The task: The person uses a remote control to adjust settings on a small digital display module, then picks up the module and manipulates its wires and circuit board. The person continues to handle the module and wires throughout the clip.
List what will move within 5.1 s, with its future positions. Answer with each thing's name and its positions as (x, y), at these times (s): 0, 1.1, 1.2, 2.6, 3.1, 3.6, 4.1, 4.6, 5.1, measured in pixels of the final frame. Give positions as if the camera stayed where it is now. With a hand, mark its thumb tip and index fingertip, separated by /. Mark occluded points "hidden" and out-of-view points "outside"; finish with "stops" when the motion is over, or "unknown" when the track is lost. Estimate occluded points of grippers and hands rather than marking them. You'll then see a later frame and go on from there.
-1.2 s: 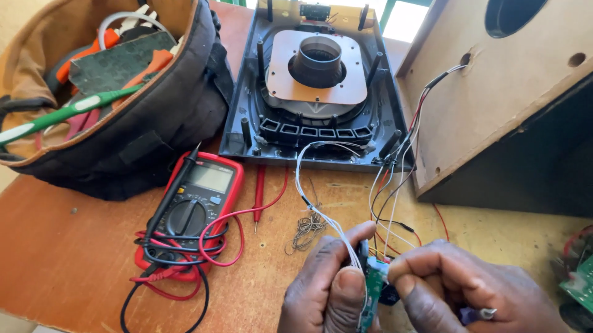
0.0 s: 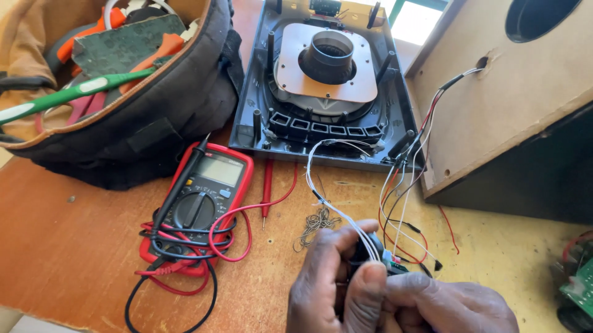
black display module with green circuit board and wires: (372, 260) (362, 281) (365, 282) (367, 270) (354, 258) (353, 262) (369, 261) (357, 258) (356, 260)
small screwdriver with purple handle: (398, 269) (431, 257) (429, 257) hidden hidden hidden (396, 261) hidden hidden
left hand: (375, 267)/(380, 228) (348, 259)/(412, 251) (349, 258)/(414, 252) (367, 276)/(381, 236) (359, 263)/(357, 218) (359, 262)/(357, 221) (372, 266)/(368, 224) (365, 263)/(360, 223) (365, 261)/(364, 226)
right hand: (393, 291)/(383, 298) (442, 280)/(428, 240) (440, 282)/(427, 239) (423, 291)/(391, 254) unknown

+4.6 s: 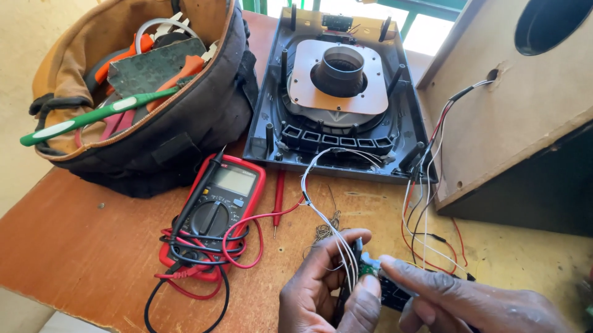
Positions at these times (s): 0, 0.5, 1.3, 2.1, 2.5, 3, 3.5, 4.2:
black display module with green circuit board and wires: (368, 271) (366, 273) (361, 275) (360, 285) (385, 288) (382, 293) (358, 287) (362, 284)
small screwdriver with purple handle: hidden hidden hidden hidden (480, 300) (465, 296) (407, 289) (411, 289)
left hand: (374, 277)/(370, 237) (374, 275)/(374, 240) (374, 278)/(373, 242) (396, 298)/(376, 240) (385, 311)/(394, 243) (384, 303)/(387, 239) (369, 290)/(371, 231) (371, 286)/(375, 234)
right hand: (414, 326)/(381, 267) (397, 322)/(376, 268) (395, 313)/(380, 271) (392, 308)/(391, 288) (415, 296)/(408, 285) (412, 303)/(406, 281) (418, 296)/(404, 310) (415, 312)/(398, 284)

